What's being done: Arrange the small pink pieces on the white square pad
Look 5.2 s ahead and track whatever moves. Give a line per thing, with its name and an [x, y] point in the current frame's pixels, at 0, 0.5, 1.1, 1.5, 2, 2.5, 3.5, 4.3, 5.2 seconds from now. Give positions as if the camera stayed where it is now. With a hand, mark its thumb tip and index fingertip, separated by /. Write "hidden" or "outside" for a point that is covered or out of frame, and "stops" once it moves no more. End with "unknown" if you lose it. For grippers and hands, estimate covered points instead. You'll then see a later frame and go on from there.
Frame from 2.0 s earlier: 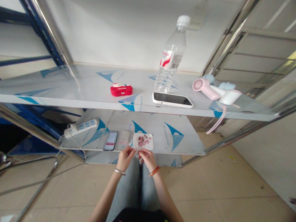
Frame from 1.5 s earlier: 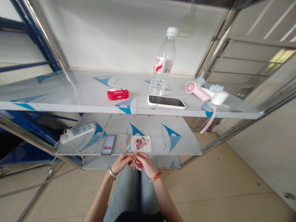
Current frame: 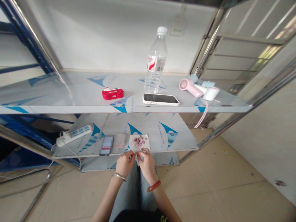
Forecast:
small clear zip bag: [136, 155] [135, 160] [124, 152] [126, 152] [130, 146] [134, 140] [130, 143] [130, 143] [134, 143]
left hand: [134, 155]/[135, 158] [134, 166]/[137, 152] [128, 154]/[126, 146] [128, 155]/[126, 147] [132, 151]/[130, 143] [136, 143]/[134, 137] [133, 146]/[132, 139] [133, 145]/[132, 138] [134, 147]/[134, 141]
right hand: [139, 155]/[136, 153] [137, 165]/[135, 157] [141, 144]/[141, 144] [141, 147]/[141, 147] [141, 136]/[141, 137] [143, 135]/[142, 134] [141, 137]/[142, 138] [139, 148]/[140, 148] [137, 136]/[137, 136]

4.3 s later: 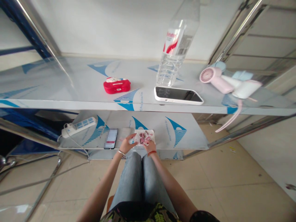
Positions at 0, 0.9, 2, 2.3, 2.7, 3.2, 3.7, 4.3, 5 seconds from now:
right hand: [143, 144]/[144, 143] [143, 133]/[143, 133] [150, 140]/[149, 139] [148, 140]/[147, 140] [148, 139]/[147, 139] [144, 134]/[145, 135] [148, 133]/[147, 133] [147, 141]/[147, 141] [145, 134]/[145, 134]

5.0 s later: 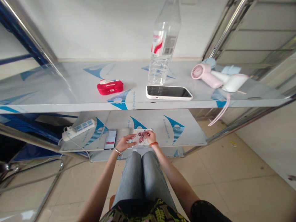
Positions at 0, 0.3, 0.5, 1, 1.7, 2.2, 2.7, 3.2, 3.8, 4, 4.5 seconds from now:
small clear zip bag: [135, 139] [136, 138] [136, 138] [136, 137] [133, 137] [133, 138] [133, 138] [134, 137] [137, 139] [138, 139] [143, 142]
small pink piece: [145, 133] [139, 131] [137, 133] hidden hidden hidden hidden hidden hidden hidden hidden
left hand: [137, 143]/[137, 135] [137, 141]/[137, 134] [137, 141]/[137, 133] [137, 141]/[137, 133] [134, 141]/[134, 133] [133, 141]/[133, 134] [134, 141]/[134, 134] [134, 140]/[134, 134] [138, 139]/[137, 133] stops
right hand: [144, 133]/[144, 133] [139, 131]/[140, 131] [137, 133]/[138, 133] [143, 128]/[143, 129] [145, 136]/[143, 136] [145, 135]/[144, 137] [145, 136]/[145, 137] [142, 130]/[142, 131] [139, 133]/[138, 132] [143, 135]/[141, 127] [143, 141]/[142, 138]

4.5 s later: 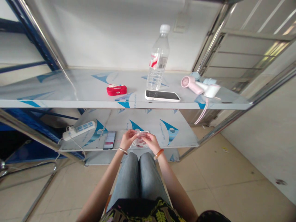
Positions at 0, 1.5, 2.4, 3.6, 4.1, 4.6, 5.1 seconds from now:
small clear zip bag: [141, 138] [142, 140] [142, 139] [153, 153] [157, 139] [156, 137] [154, 131]
left hand: [139, 134]/[136, 134] [141, 132]/[140, 134] [143, 139]/[143, 141] [151, 152]/[152, 148] [140, 149]/[142, 148] [138, 161]/[142, 160] [138, 160]/[141, 159]
right hand: [141, 137]/[140, 135] [145, 134]/[145, 134] [143, 140]/[143, 142] [155, 149]/[155, 152] [159, 136]/[159, 131] [155, 148]/[154, 140] [153, 136]/[151, 132]

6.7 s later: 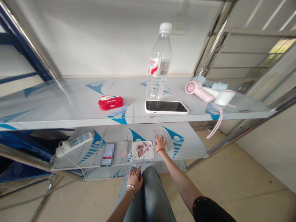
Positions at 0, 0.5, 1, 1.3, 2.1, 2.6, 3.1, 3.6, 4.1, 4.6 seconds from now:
small clear zip bag: [122, 149] [122, 149] [122, 149] [122, 149] [122, 149] [124, 150] [132, 166] [136, 171] [140, 170] [140, 170]
left hand: [140, 177]/[141, 167] [137, 173]/[135, 163] [139, 175]/[136, 163] [141, 174]/[136, 162] [122, 161]/[125, 156] [119, 158]/[120, 154] [134, 169]/[135, 164] [136, 169]/[134, 172] [140, 166]/[140, 177] [140, 165]/[141, 178]
right hand: [157, 142]/[157, 135] [145, 176]/[145, 166] [146, 173]/[147, 162] [145, 173]/[146, 162] [144, 174]/[147, 162] [143, 171]/[142, 164] [136, 170]/[133, 168] [137, 165]/[137, 170] [140, 164]/[141, 169] [140, 164]/[142, 171]

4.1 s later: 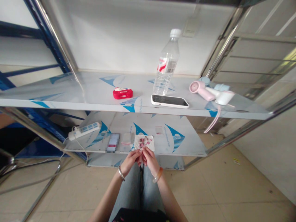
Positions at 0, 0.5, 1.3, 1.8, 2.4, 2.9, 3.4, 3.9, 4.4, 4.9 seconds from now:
small clear zip bag: [142, 154] [142, 154] [140, 155] [142, 156] [142, 157] [141, 160] [141, 156] [134, 151] [136, 149] [137, 147]
small pink piece: hidden hidden hidden hidden hidden hidden hidden hidden [145, 140] [139, 139]
left hand: [143, 150]/[141, 159] [142, 149]/[142, 159] [136, 151]/[135, 154] [140, 152]/[140, 154] [141, 155]/[141, 156] [143, 165]/[144, 151] [142, 161]/[141, 152] [136, 152]/[136, 150] [133, 143]/[139, 146] [135, 141]/[141, 143]
right hand: [142, 148]/[142, 154] [143, 148]/[144, 155] [143, 152]/[143, 156] [144, 152]/[143, 151] [144, 158]/[143, 153] [144, 162]/[140, 159] [142, 157]/[141, 154] [146, 145]/[145, 146] [145, 140]/[145, 142] [139, 138]/[139, 139]

